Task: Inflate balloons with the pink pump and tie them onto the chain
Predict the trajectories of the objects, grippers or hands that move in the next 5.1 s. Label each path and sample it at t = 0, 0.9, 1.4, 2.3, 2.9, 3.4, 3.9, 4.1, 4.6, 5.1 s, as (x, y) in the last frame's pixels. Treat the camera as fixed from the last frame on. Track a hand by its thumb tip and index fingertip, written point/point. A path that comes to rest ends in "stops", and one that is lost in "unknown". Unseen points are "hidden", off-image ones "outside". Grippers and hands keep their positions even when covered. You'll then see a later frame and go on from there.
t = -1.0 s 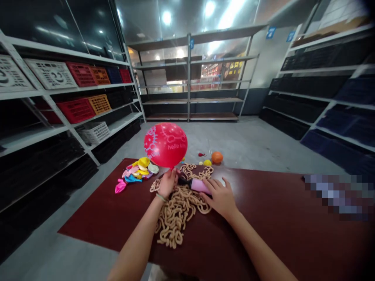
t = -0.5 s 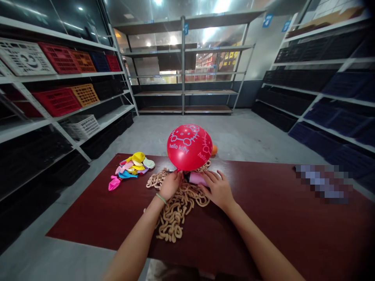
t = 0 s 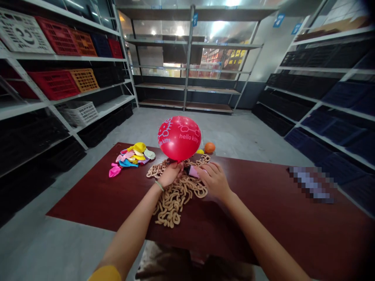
red Hello Kitty balloon: (179, 139) (196, 144) (207, 145) (196, 145) (205, 145) (198, 146) (199, 143) (192, 143) (182, 137) (176, 128)
short tan cord piece: hidden hidden hidden (206, 187) (203, 176) (182, 138) (180, 155) (181, 153) (180, 158) (178, 155)
left hand: (184, 162)/(182, 170) (181, 163)/(178, 170) (186, 168)/(185, 170) (188, 167)/(186, 168) (187, 165)/(188, 168) (186, 165)/(187, 167) (180, 160)/(180, 161) (177, 157)/(178, 161) (177, 157)/(177, 161) (173, 156)/(174, 158)
right hand: (201, 173)/(195, 167) (187, 162)/(183, 161) (197, 166)/(189, 164) (208, 189)/(206, 188) (211, 164)/(208, 165) (189, 125)/(184, 125) (184, 148)/(184, 152) (186, 153)/(185, 153) (188, 157)/(188, 157) unknown

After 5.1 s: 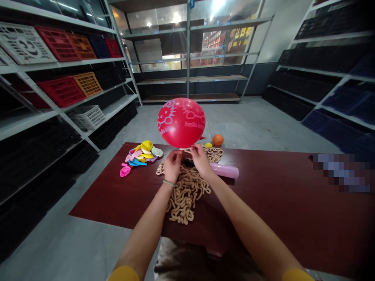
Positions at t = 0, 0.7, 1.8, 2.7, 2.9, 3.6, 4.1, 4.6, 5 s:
red Hello Kitty balloon: (182, 123) (183, 137) (194, 137) (194, 137) (196, 137) (192, 137) (191, 136) (190, 137) (186, 138)
short tan cord piece: (186, 151) (193, 150) (195, 155) (187, 156) (188, 153) (183, 154) (186, 162) stops
left hand: (181, 152)/(182, 154) (186, 158)/(187, 151) (193, 159)/(193, 163) (193, 160)/(191, 163) (191, 158)/(191, 163) (192, 157)/(189, 157) (190, 161)/(189, 161) (190, 161)/(188, 161) (185, 159)/(183, 158)

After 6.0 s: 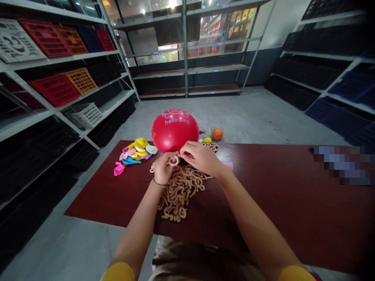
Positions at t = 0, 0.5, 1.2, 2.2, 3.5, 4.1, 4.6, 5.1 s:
red Hello Kitty balloon: (175, 130) (176, 134) (176, 132) (224, 76) (189, 139) stops
pink hand pump: (228, 165) (228, 165) (228, 165) (206, 165) (196, 165) (201, 162) (201, 163) (198, 165)
yellow printed balloon: (141, 143) (141, 143) (141, 143) (141, 143) (141, 142) (164, 151) (160, 147) (148, 143)
short tan cord piece: (174, 161) (173, 156) (176, 156) (195, 114) hidden hidden hidden hidden
left hand: (177, 158)/(178, 155) (174, 153)/(175, 152) (176, 154)/(178, 153) (204, 140)/(193, 118) (139, 143)/(138, 143) (156, 139)/(164, 141) (156, 144)/(161, 139) (160, 145)/(147, 136)
right hand: (184, 154)/(183, 157) (188, 148)/(188, 150) (190, 148)/(190, 151) (213, 164)/(212, 155) (204, 171)/(201, 159) (207, 170)/(206, 156) stops

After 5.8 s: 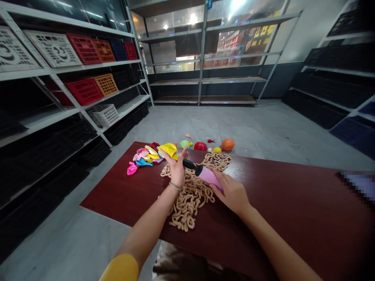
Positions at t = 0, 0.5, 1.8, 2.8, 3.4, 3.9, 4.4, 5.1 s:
pink hand pump: (207, 175) (208, 173) (208, 174) (213, 174) (216, 173) (214, 173) (213, 175) (211, 175)
yellow printed balloon: (168, 150) (176, 156) (175, 158) (181, 130) (187, 127) (170, 112) (162, 95) (149, 105)
left hand: (183, 153)/(162, 147) (184, 152)/(177, 150) (183, 149)/(188, 155) (195, 141)/(195, 149) (205, 144)/(204, 153) (189, 131)/(187, 137) (177, 120)/(176, 130) (169, 123)/(169, 134)

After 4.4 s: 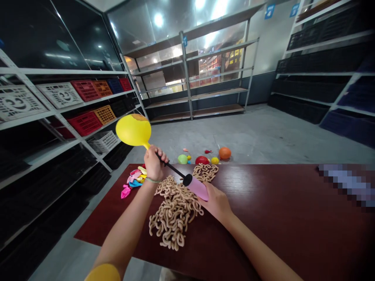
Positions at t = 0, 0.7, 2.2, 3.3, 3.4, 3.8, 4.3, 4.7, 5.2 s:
pink hand pump: (195, 187) (194, 187) (197, 187) (197, 186) (196, 187) (200, 184) (200, 185) (203, 184) (198, 188)
yellow printed balloon: (134, 130) (125, 138) (124, 135) (162, 145) (149, 145) (155, 123) (131, 117) (171, 137) (125, 134)
left hand: (155, 143)/(156, 152) (149, 146)/(150, 155) (154, 141)/(157, 150) (178, 156)/(180, 165) (168, 151)/(170, 160) (176, 146)/(178, 154) (165, 136)/(168, 146) (188, 154)/(191, 164) (161, 149)/(165, 157)

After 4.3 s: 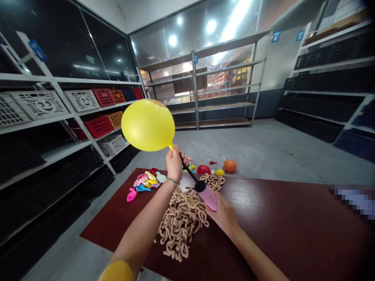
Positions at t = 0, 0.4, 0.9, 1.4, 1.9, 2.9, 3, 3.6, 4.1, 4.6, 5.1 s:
pink hand pump: (206, 194) (209, 194) (204, 197) (199, 201) (203, 197) (210, 189) (211, 189) (209, 192) (212, 190) stops
yellow printed balloon: (148, 125) (182, 145) (141, 139) (110, 142) (172, 151) (134, 157) (142, 164) (148, 164) (167, 145) (145, 158) (148, 140)
left hand: (177, 144)/(179, 153) (196, 162)/(198, 173) (172, 155)/(174, 163) (154, 152)/(154, 161) (183, 166)/(185, 175) (167, 163)/(166, 168) (169, 163)/(169, 168) (168, 164)/(167, 170) (190, 168)/(193, 175) (185, 160)/(188, 168) (173, 150)/(175, 157)
right hand: (209, 204)/(211, 193) (210, 204)/(212, 193) (207, 208)/(208, 196) (205, 210)/(205, 199) (207, 207)/(209, 195) (220, 197)/(218, 186) (220, 198)/(220, 186) (218, 199)/(216, 187) (218, 199)/(219, 188) (218, 196)/(221, 186) (217, 198)/(218, 187)

